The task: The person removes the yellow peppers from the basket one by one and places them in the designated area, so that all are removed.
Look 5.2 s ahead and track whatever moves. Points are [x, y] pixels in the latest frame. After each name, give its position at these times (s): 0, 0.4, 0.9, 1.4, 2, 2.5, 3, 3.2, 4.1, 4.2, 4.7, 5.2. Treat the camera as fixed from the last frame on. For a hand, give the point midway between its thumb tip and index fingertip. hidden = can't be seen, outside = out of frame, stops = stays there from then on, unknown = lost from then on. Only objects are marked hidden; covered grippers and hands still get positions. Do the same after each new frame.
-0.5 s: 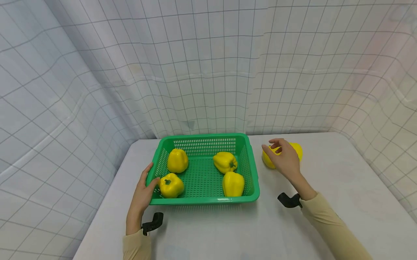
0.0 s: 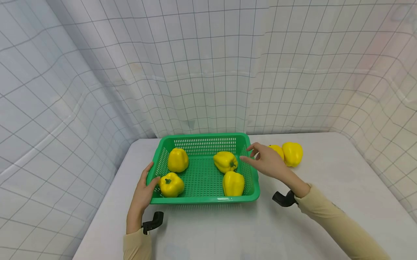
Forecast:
yellow bell pepper: [234, 184] [234, 184] [234, 185] [234, 185] [228, 185] [226, 186] [226, 186] [225, 185] [223, 184] [222, 184] [220, 181] [218, 176]
right hand: [238, 155] [226, 167] [221, 177] [220, 180] [214, 180] [214, 183] [215, 183] [214, 182] [211, 180] [211, 179] [209, 177] [207, 172]

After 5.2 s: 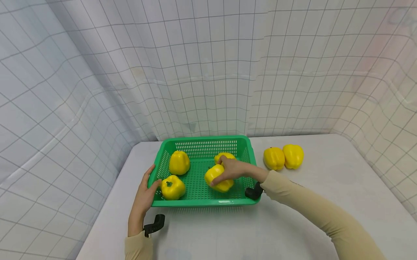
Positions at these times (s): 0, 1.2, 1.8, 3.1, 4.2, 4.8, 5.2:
yellow bell pepper: [219, 178] [219, 165] [225, 160] [251, 150] [278, 145] [299, 142] [310, 142]
right hand: [208, 174] [209, 160] [217, 153] [243, 144] [273, 139] [294, 136] [306, 137]

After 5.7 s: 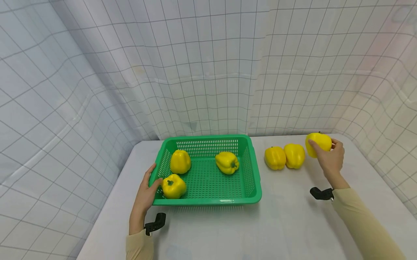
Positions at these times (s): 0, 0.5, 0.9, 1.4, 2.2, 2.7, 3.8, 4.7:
yellow bell pepper: [318, 145] [318, 151] [316, 154] stops
right hand: [315, 140] [315, 146] [314, 150] [312, 151] [314, 151] [294, 136] [219, 159] [213, 156]

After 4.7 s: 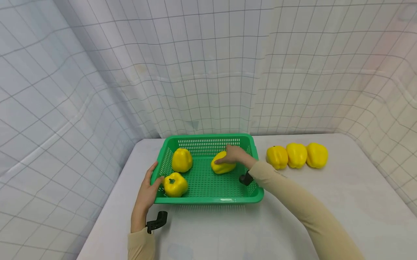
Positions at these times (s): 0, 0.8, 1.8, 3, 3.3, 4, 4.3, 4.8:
yellow bell pepper: [223, 162] [220, 164] [218, 161] [226, 150] [232, 146] [251, 143] [260, 143] [273, 150]
right hand: [214, 155] [212, 160] [209, 157] [218, 143] [224, 139] [243, 134] [253, 134] [269, 141]

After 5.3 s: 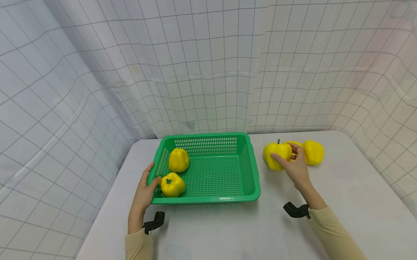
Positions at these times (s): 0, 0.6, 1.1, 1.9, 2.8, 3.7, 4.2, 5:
yellow bell pepper: [278, 157] [279, 170] [279, 177] stops
right hand: [274, 149] [276, 162] [274, 169] [276, 172] [279, 167] [233, 156] [203, 163] [177, 178]

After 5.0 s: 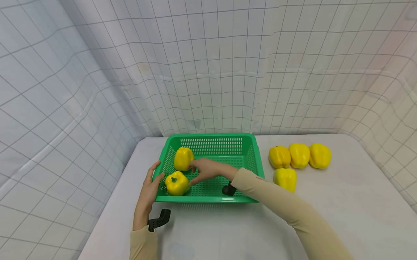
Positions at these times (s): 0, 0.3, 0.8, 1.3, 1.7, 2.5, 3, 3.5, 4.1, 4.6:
yellow bell pepper: [177, 183] [177, 183] [177, 183] [180, 182] [184, 180] [192, 174] [195, 166] [200, 159] [211, 152] [227, 148]
right hand: [182, 177] [178, 181] [174, 181] [177, 180] [180, 178] [190, 171] [192, 162] [195, 154] [207, 146] [222, 142]

